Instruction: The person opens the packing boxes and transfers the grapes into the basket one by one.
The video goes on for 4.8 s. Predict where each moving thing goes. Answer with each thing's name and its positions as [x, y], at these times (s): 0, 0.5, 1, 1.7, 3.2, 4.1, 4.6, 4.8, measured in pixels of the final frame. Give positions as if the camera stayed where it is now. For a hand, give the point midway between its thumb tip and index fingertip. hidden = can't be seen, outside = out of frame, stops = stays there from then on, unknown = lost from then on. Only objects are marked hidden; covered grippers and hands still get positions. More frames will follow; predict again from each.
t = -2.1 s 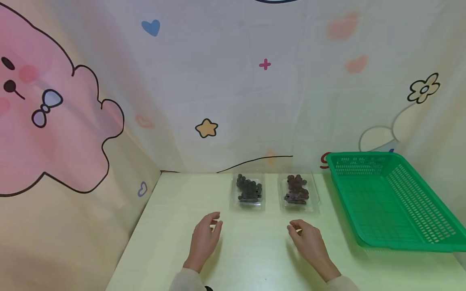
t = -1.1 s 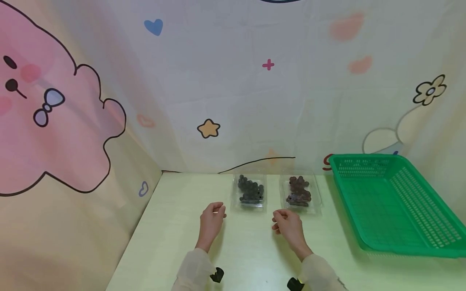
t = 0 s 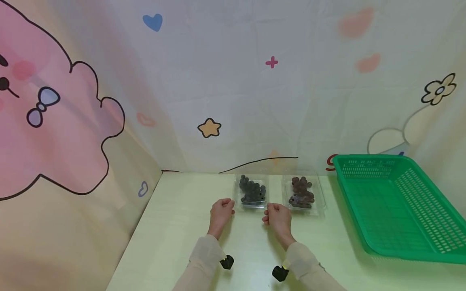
clear plastic clamshell box of black grapes: [253, 192] [253, 192] [252, 193] [252, 196] [255, 207] [255, 215] [255, 220] [256, 221]
left hand: [235, 197] [236, 197] [237, 198] [238, 204] [239, 219] [239, 227] [239, 231] [240, 233]
right hand: [267, 200] [267, 200] [267, 200] [268, 205] [270, 219] [269, 230] [270, 236] [271, 238]

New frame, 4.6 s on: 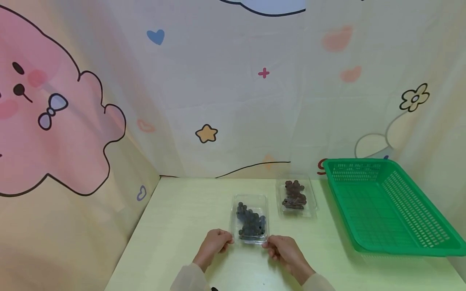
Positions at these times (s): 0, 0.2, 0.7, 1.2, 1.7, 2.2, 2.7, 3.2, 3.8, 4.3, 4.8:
clear plastic clamshell box of black grapes: [250, 220] [251, 221] [251, 226] [252, 230] [252, 233] [252, 236] [252, 236] [252, 236] [252, 235] [253, 236] [253, 239]
left hand: [235, 232] [235, 234] [235, 238] [236, 242] [235, 246] [236, 248] [237, 249] [239, 250] [244, 255] [250, 261] [249, 263]
right hand: [265, 235] [265, 237] [266, 242] [268, 245] [269, 250] [270, 254] [271, 252] [273, 248] [276, 245] [279, 241] [281, 237]

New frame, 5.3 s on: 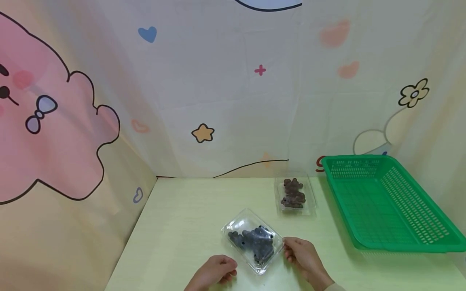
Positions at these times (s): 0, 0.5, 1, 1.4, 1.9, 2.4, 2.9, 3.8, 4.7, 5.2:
left hand: [239, 258] [224, 245] [219, 233] [223, 227] [228, 228] [228, 232] [229, 238] [231, 247] [233, 251] [233, 251]
right hand: [282, 235] [282, 232] [283, 231] [283, 230] [283, 230] [283, 229] [282, 226] [280, 222] stops

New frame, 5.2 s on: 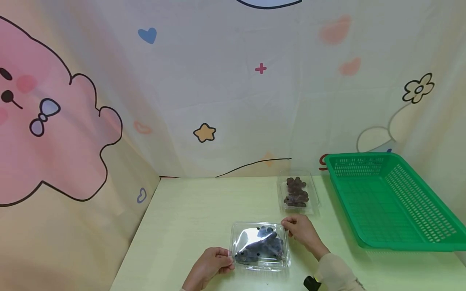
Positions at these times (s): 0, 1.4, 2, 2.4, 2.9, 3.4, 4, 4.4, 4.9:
right hand: [281, 220] [282, 215] [276, 218] [271, 221] [263, 227] [255, 232] [248, 239] [244, 242] [239, 249]

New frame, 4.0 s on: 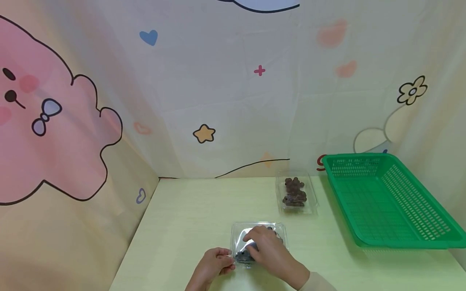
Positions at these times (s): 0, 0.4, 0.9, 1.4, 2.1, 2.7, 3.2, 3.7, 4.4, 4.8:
right hand: [247, 238] [243, 241] [238, 248] [233, 252] [231, 254] [232, 247] [233, 248] [235, 250] stops

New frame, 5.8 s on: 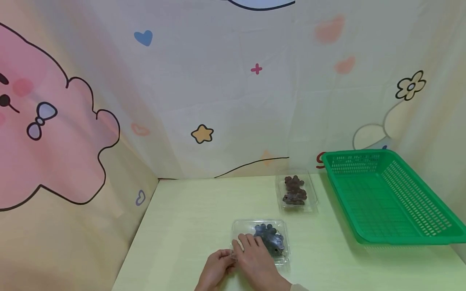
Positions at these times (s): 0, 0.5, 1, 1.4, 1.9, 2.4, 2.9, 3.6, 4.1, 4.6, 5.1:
right hand: [239, 241] [254, 242] [263, 240] [272, 241] [272, 243] [272, 242] [273, 240] [276, 237] [277, 232] [274, 226] [274, 215]

